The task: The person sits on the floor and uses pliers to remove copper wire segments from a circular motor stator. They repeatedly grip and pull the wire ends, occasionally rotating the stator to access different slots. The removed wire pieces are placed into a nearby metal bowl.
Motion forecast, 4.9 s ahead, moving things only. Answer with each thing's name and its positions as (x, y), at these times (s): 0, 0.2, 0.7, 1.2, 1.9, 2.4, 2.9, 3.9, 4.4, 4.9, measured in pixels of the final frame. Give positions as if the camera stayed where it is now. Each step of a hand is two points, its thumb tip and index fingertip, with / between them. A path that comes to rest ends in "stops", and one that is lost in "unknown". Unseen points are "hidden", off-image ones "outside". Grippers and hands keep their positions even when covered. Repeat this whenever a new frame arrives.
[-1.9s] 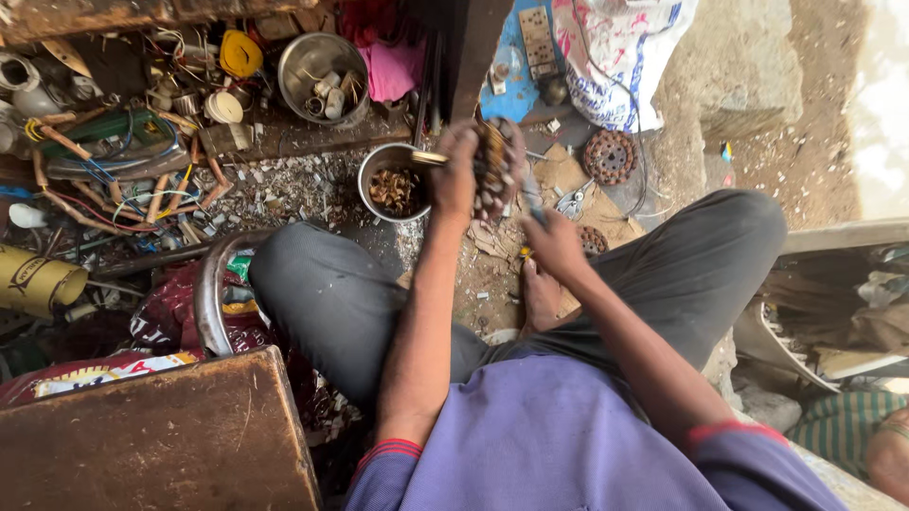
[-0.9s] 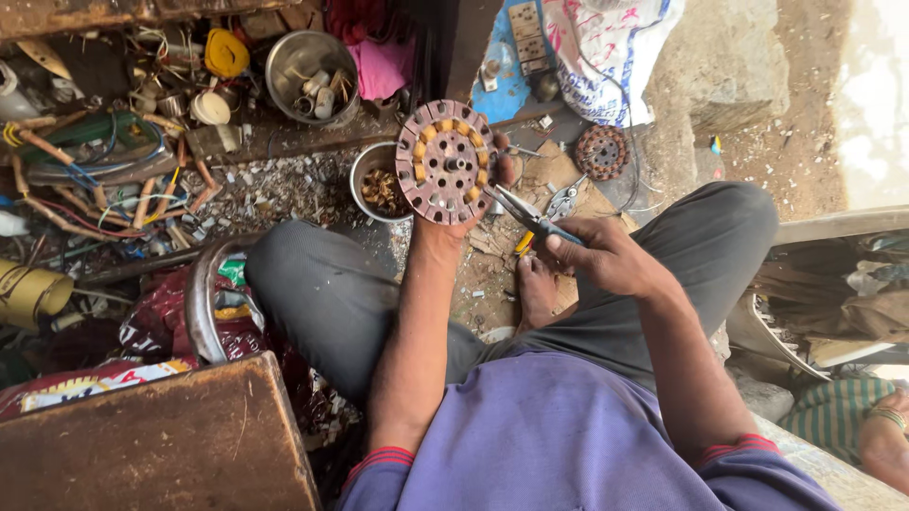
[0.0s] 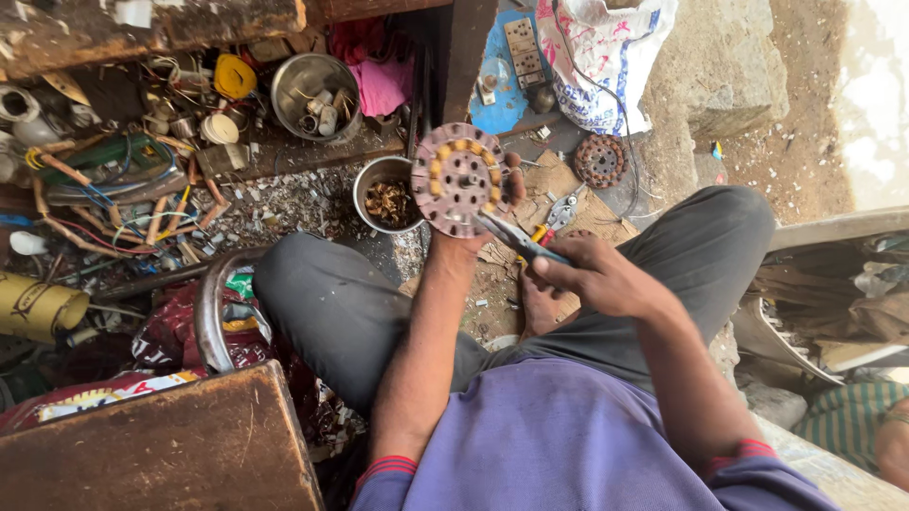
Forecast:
round motor stator with shaft: (459, 179) (447, 177) (456, 181) (461, 178) (368, 181) (372, 181) (378, 182) (427, 183) (393, 182) (318, 193)
teal-handled long-nose pliers: (523, 243) (542, 239) (531, 237) (507, 222) (447, 193) (473, 191) (504, 189) (482, 220) (479, 188) (421, 197)
left hand: (436, 143)/(482, 137) (436, 147)/(476, 140) (450, 156)/(490, 146) (441, 157)/(480, 145) (332, 167)/(375, 146) (340, 162)/(391, 144) (368, 157)/(403, 134) (411, 158)/(463, 143) (367, 164)/(403, 147) (286, 181)/(324, 152)
right hand: (535, 265)/(540, 279) (559, 263)/(549, 264) (552, 259)/(552, 272) (516, 237)/(501, 253) (460, 195)/(464, 197) (433, 212)/(423, 181) (516, 222)/(510, 223) (503, 224)/(505, 250) (477, 214)/(487, 223) (436, 209)/(447, 208)

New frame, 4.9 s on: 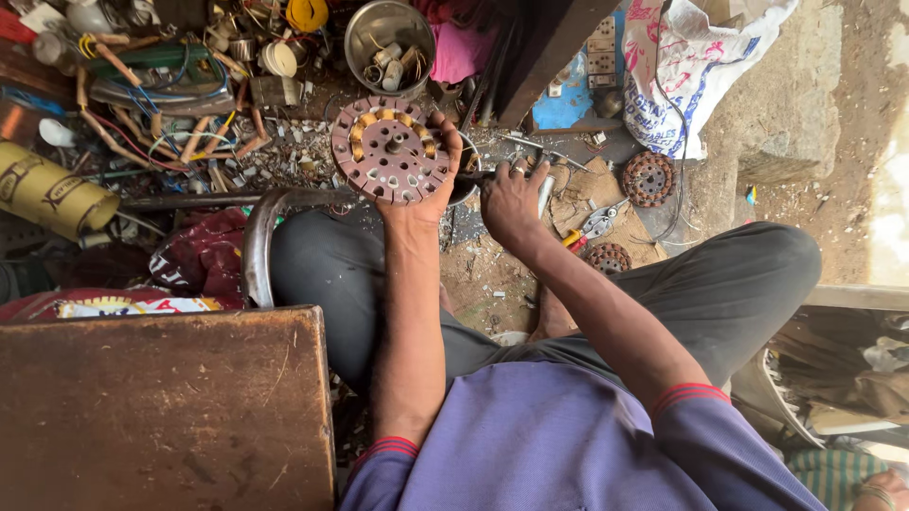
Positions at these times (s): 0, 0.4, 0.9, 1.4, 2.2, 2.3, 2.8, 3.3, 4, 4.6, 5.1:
round motor stator with shaft: (391, 149) (397, 152) (437, 153) (469, 160) (521, 177) (525, 180) (432, 154) (421, 157) (651, 210) (622, 223) (620, 204)
teal-handled long-nose pliers: (480, 177) (475, 185) (520, 285) (525, 298) stops
left hand: (361, 130)/(407, 109) (362, 130)/(422, 107) (422, 122)/(475, 118) (445, 133)/(487, 124) (501, 163)/(525, 159) (503, 165)/(527, 161) (408, 137)/(433, 137) (396, 138)/(425, 124) (533, 184)/(539, 229) (623, 240)/(606, 210) (626, 247)/(638, 221)
right hand: (490, 193)/(499, 194) (480, 197)/(481, 188) (519, 281)/(525, 281) (498, 208)/(511, 157) (559, 218)/(558, 222) (579, 206)/(578, 209) (513, 161)/(512, 162) (510, 160)/(510, 151) (721, 216)/(640, 165) (686, 212)/(620, 178) (671, 205)/(628, 173)

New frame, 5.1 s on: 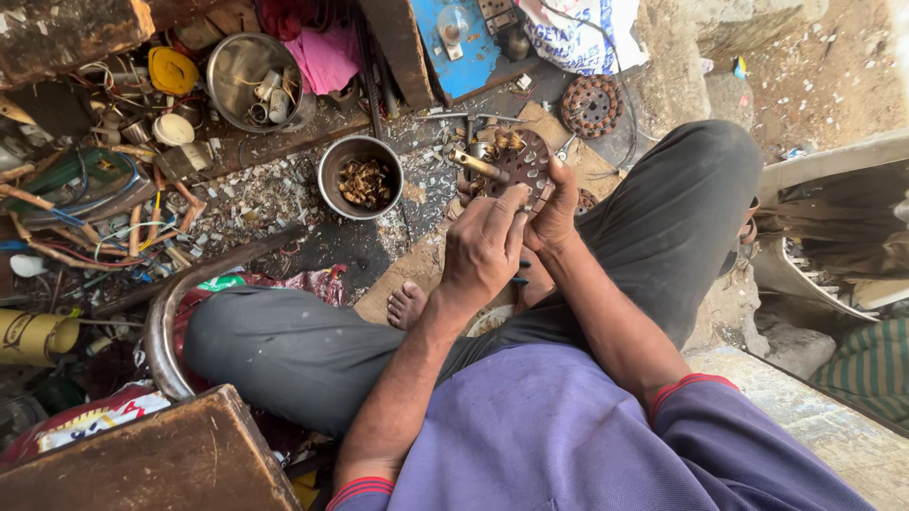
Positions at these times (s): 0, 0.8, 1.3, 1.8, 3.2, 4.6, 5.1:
round motor stator with shaft: (511, 170) (502, 178) (502, 185) (506, 180) (515, 172) (399, 175) (386, 171)
teal-handled long-nose pliers: (520, 273) (520, 273) (520, 273) (520, 273) (520, 273) (483, 274) (497, 204)
left hand: (522, 216)/(520, 188) (502, 210)/(498, 171) (461, 207)/(460, 176) (355, 182)/(334, 152) (397, 178)/(395, 180) (373, 149)/(413, 131) (357, 154)/(400, 122)
right hand: (557, 155)/(510, 134) (525, 171)/(490, 157) (540, 158)/(496, 146) (553, 154)/(488, 143) (561, 153)/(517, 138) (477, 274)/(485, 252) (503, 226)/(507, 201)

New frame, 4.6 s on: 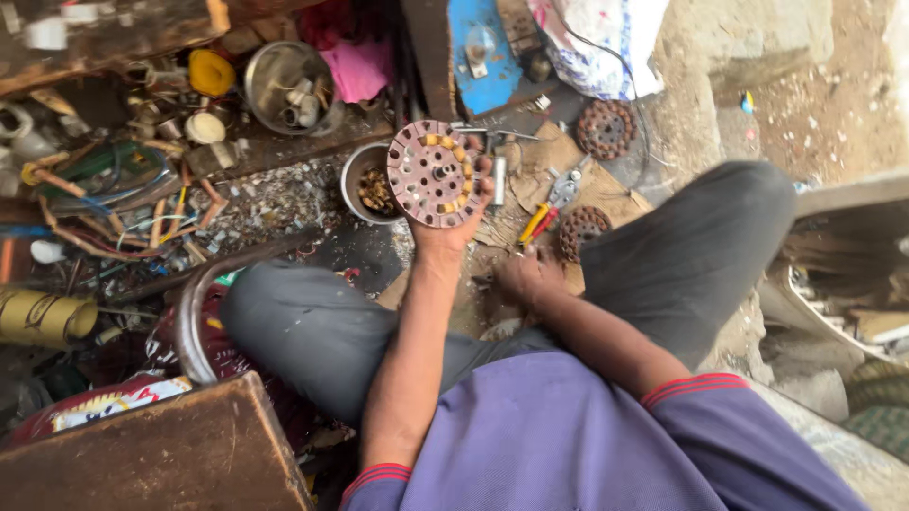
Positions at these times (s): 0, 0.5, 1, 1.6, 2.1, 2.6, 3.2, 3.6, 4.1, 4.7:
round motor stator with shaft: (435, 173) (423, 168) (449, 173) (482, 177) (515, 239) (506, 244) (480, 177) (474, 173) (503, 177) (509, 248)
teal-handled long-nose pliers: (497, 281) (512, 213) (494, 253) (512, 244) (505, 183) (464, 175) (543, 246) (508, 249) (533, 231) (458, 182)
copper coil segment with yellow wrap: hidden hidden (462, 211) (498, 219) (481, 153) hidden hidden hidden hidden hidden
left hand: (411, 146)/(453, 132) (396, 149)/(442, 122) (417, 152)/(463, 128) (484, 143)/(488, 126) (521, 219)/(507, 184) (518, 204)/(495, 180) (459, 149)/(506, 146) (455, 145)/(507, 139) (507, 161)/(514, 166) (528, 207)/(493, 179)
right hand: (492, 280)/(501, 259) (525, 233)/(530, 209) (508, 274)/(497, 283) (530, 251)/(518, 279) (514, 199)/(516, 194) (484, 188)/(481, 180) (554, 268)/(547, 268) (523, 253)/(519, 276) (542, 232)/(536, 249) (479, 196)/(492, 186)

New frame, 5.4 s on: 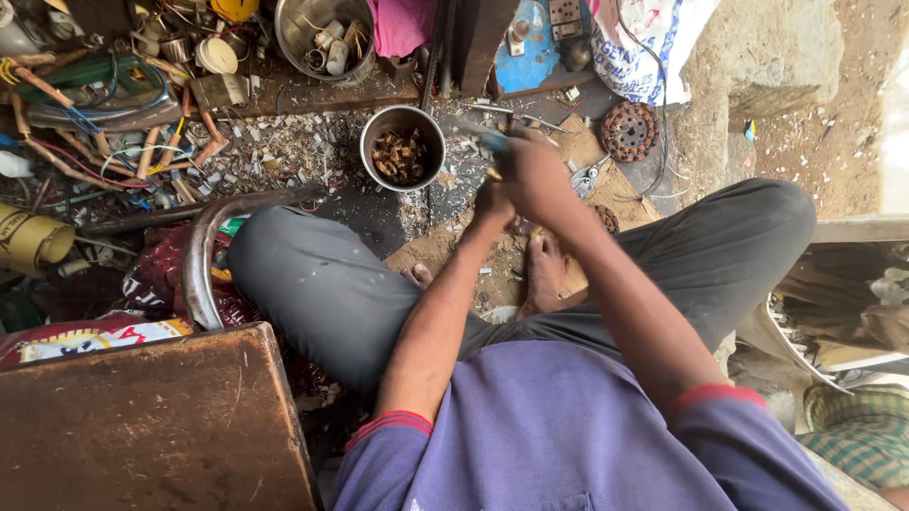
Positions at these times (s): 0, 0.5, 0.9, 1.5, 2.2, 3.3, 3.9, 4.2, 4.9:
round motor stator with shaft: (521, 221) (499, 152) (514, 159) (521, 215) (508, 160) (521, 183) (520, 173) (520, 168) (502, 158)
teal-handled long-nose pliers: (487, 138) (563, 227) (545, 207) (543, 177) (582, 202) (640, 201) (493, 156) (619, 196) (558, 226)
left hand: (519, 157)/(522, 152) (493, 124)/(532, 126) (509, 126)/(556, 141) (520, 177)/(506, 170) (506, 139)/(534, 145) (511, 156)/(510, 154) (543, 180)/(533, 174) (517, 145)/(545, 155) (503, 140)/(540, 149)
right hand: (501, 174)/(487, 139) (568, 255)/(561, 247) (551, 233)/(540, 243) (541, 197)/(543, 189) (578, 226)/(568, 229) (622, 206)/(612, 218) (516, 175)/(513, 168) (603, 226)/(596, 222) (570, 253)/(561, 254)

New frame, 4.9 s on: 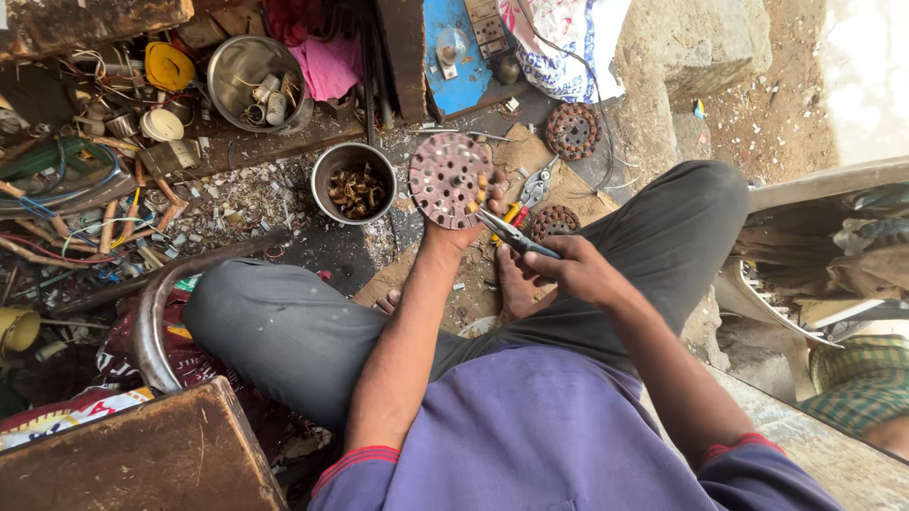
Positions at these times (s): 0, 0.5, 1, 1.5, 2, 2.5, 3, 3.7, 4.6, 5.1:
round motor stator with shaft: (452, 180) (449, 186) (453, 188) (478, 195) (484, 197) (483, 211) (447, 190) (426, 178) (455, 178) (469, 178)
teal-handled long-nose pliers: (514, 237) (500, 229) (521, 251) (512, 264) (542, 237) (395, 189) (508, 210) (460, 231) (407, 184) (551, 216)
copper coil segment with yellow wrap: (473, 207) (473, 207) (473, 207) (493, 230) (537, 205) (357, 183) hidden hidden hidden hidden
left hand: (451, 163)/(486, 167) (438, 171)/(479, 159) (452, 166)/(495, 164) (454, 154)/(500, 152) (478, 171)/(464, 150) (468, 192)/(458, 186) (443, 159)/(466, 174) (409, 153)/(457, 143) (505, 207)/(494, 190) (461, 145)/(492, 147)
right hand: (528, 261)/(522, 263) (494, 246)/(495, 258) (530, 265)/(521, 284) (535, 254)/(531, 288) (540, 228)/(535, 248) (420, 201)/(427, 211) (511, 232)/(513, 253) (481, 238)/(476, 263) (430, 194)/(433, 185) (547, 245)/(542, 242)

